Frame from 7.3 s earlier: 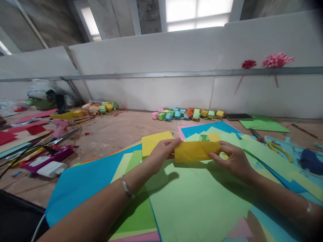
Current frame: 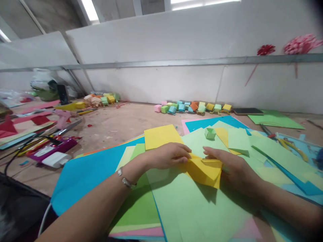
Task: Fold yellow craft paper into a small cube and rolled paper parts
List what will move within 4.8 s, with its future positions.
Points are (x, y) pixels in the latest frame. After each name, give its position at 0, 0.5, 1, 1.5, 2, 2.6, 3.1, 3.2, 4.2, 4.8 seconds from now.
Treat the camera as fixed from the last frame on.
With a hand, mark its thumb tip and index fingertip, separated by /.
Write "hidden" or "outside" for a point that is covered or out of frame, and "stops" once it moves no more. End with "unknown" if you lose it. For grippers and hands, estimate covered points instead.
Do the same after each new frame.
yellow craft paper sheet: (203, 169) (197, 171) (201, 174) (197, 167) stops
left hand: (189, 159)/(191, 163) (182, 143)/(180, 152) (194, 161)/(192, 158) (186, 186)/(192, 163) (190, 169)/(192, 166) (193, 187)/(191, 165) (192, 186)/(192, 164) (191, 187)/(191, 165) (205, 178)/(192, 163) (199, 191)/(192, 164)
right hand: (215, 164)/(203, 150) (219, 191)/(199, 195) (213, 200)/(215, 203) (206, 173)/(211, 183) (208, 173)/(211, 181) (207, 173)/(210, 182) (207, 174)/(211, 186) (208, 175)/(209, 186) (204, 177)/(207, 181) (204, 179)/(206, 181)

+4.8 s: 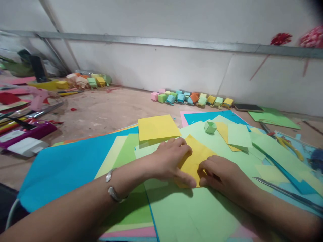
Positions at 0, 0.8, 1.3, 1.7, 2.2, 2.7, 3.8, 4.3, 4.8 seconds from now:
yellow craft paper sheet: (195, 161) (199, 164) (203, 152) (194, 151) (200, 156) (199, 152) stops
left hand: (197, 189)/(190, 159) (186, 194)/(191, 158) (181, 163)/(198, 153) (181, 165)/(187, 169) (184, 165)/(187, 175) (183, 169)/(184, 178) (194, 167)/(195, 173) (189, 173)/(187, 181) (184, 174)/(185, 186)
right hand: (201, 174)/(204, 177) (220, 182)/(228, 181) (230, 156)/(208, 147) (216, 168)/(215, 175) (218, 170)/(213, 180) (210, 159)/(215, 167) (209, 157)/(216, 166) (208, 158)/(215, 165) (210, 180)/(206, 181)

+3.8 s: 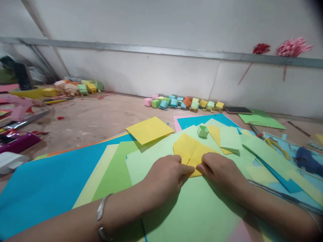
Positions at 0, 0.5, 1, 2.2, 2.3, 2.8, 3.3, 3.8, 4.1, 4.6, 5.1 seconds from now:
yellow craft paper sheet: (192, 156) (192, 156) (193, 156) (191, 154) (191, 154) (201, 169) (195, 165) stops
left hand: (187, 173)/(188, 179) (182, 179)/(180, 188) (177, 182)/(178, 193) (177, 166)/(181, 177) (175, 167)/(181, 177) (180, 176)/(178, 183) (179, 175)/(178, 182) (186, 174)/(180, 181) (185, 175)/(180, 182) (189, 176)/(193, 181) (187, 176)/(194, 178)
right hand: (202, 162)/(209, 170) (201, 162)/(208, 170) (203, 185)/(200, 186) (218, 166)/(206, 160) (216, 162)/(204, 155) (210, 181)/(206, 194) (205, 170)/(211, 178) (202, 169)/(209, 176) (202, 169)/(209, 176) (200, 170)/(209, 174) (212, 174)/(213, 176)

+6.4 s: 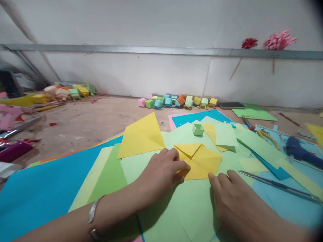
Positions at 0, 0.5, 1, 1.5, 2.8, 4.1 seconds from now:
yellow craft paper sheet: (194, 161) (193, 164) (192, 165) (193, 171) stops
left hand: (181, 174)/(185, 176) (174, 170)/(182, 180) (176, 169)/(179, 179) (181, 180)/(179, 185) (186, 185)/(179, 186) (192, 197)/(196, 195)
right hand: (217, 200)/(214, 194) (212, 197)/(210, 203) (214, 183)/(207, 181) (201, 171)/(208, 179) (199, 177)/(208, 176) (207, 190)/(215, 182)

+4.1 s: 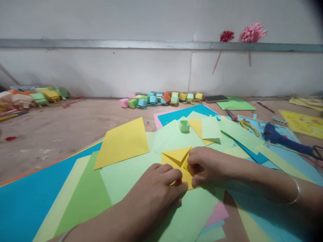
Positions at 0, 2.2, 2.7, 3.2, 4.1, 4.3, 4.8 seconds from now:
left hand: (180, 195)/(184, 192) (179, 206)/(171, 183) (176, 192)/(174, 181) (173, 182)/(173, 187) (173, 174)/(171, 182) (169, 171)/(169, 177) (170, 167)/(168, 171)

